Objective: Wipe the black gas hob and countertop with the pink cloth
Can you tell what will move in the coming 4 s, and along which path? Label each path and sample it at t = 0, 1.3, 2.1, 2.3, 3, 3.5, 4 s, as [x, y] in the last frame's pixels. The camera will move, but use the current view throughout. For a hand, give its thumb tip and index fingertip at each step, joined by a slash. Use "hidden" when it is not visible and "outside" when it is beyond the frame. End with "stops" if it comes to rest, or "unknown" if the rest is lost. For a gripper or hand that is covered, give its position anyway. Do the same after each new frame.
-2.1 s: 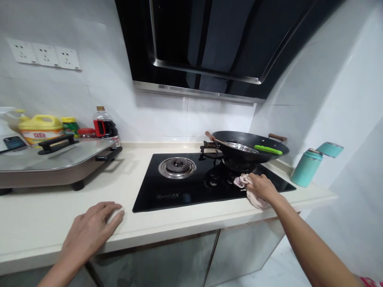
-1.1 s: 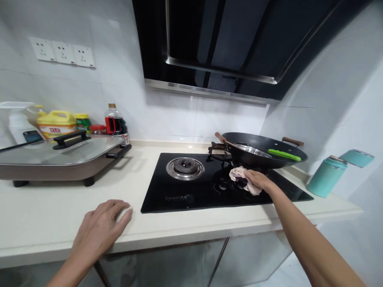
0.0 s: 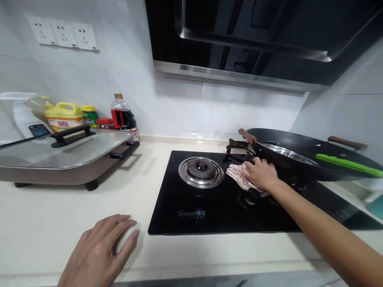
pink cloth: [244, 177] [180, 155] [174, 214] [182, 229] [195, 211] [260, 250] [187, 237]
left hand: [137, 234]/[136, 224] [132, 239]/[137, 226] [127, 230]/[130, 220] [135, 228]/[140, 217] [213, 209]/[197, 190] [297, 277]/[267, 234] [195, 240]/[186, 210]
right hand: [242, 170]/[245, 166] [180, 158]/[180, 152] [158, 234]/[157, 217] [164, 249]/[156, 227] [295, 219]/[288, 216] [292, 222]/[286, 215] [295, 224]/[285, 214]

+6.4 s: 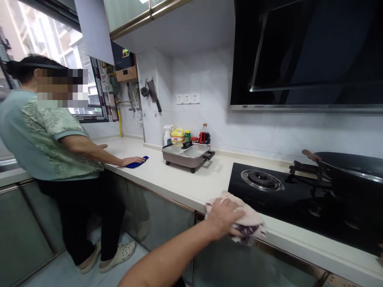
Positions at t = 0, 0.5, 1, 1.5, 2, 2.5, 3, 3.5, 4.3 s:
pink cloth: [239, 218] [163, 187] [185, 194] [283, 238] [290, 241] [196, 196] [263, 226] [268, 232] [325, 246]
left hand: [243, 237]/[243, 213] [159, 197]/[167, 179] [182, 203]/[188, 189] [284, 247]/[286, 227] [285, 252]/[293, 228] [187, 201]/[197, 187] [255, 235]/[267, 217] [259, 216]/[263, 208] [236, 193]/[230, 189]

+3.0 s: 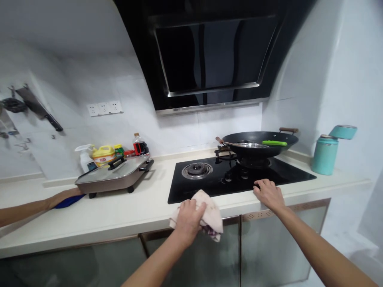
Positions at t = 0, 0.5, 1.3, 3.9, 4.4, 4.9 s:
pink cloth: [203, 214] [204, 218] [239, 204] [312, 188] [330, 183] [282, 202]
left hand: [200, 226]/[204, 205] [193, 210]/[196, 200] [177, 197]/[174, 195] unknown
right hand: [257, 186]/[255, 184] [210, 228]/[203, 201] [244, 210]/[236, 195] [311, 182]/[310, 180] [326, 178]/[339, 176] unknown

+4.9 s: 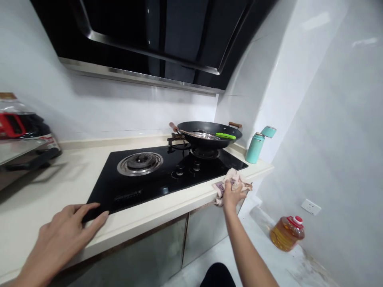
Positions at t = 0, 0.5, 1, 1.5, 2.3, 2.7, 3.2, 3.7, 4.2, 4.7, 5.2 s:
pink cloth: [225, 193] [174, 231] [183, 188] [178, 187] [199, 165] [192, 165] [180, 167] [166, 171] [154, 178] [149, 197] [189, 195]
left hand: [100, 213]/[97, 207] [99, 217]/[99, 208] stops

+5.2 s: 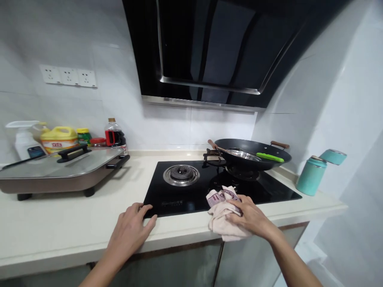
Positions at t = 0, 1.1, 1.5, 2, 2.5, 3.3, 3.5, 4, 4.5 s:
pink cloth: [227, 214] [230, 214] [213, 223] [261, 198] [247, 206] [173, 228] [208, 220] [219, 215] [167, 233]
left hand: [152, 215]/[151, 208] [152, 216]/[152, 208] [152, 216]/[151, 207] [152, 215]/[151, 207] [155, 214]/[152, 205] [149, 208]/[150, 203] [153, 211]/[152, 209] [154, 209]/[151, 202] [151, 215]/[152, 200]
right hand: [231, 213]/[226, 201] [222, 197]/[222, 190] [208, 218]/[199, 200] [259, 187]/[256, 178] [237, 197]/[239, 191] [160, 228]/[161, 206] [199, 217]/[196, 200] [210, 206]/[213, 195] [180, 207]/[177, 192]

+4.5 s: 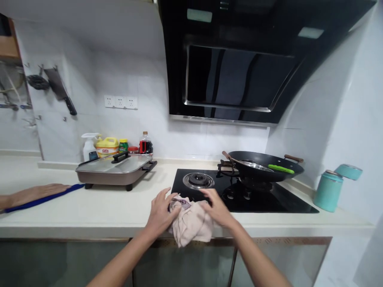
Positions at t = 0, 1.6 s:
pink cloth: [190, 220] [142, 207]
left hand: [178, 204]/[178, 193] [149, 200]/[145, 199]
right hand: [201, 201]/[198, 189] [252, 207]/[250, 205]

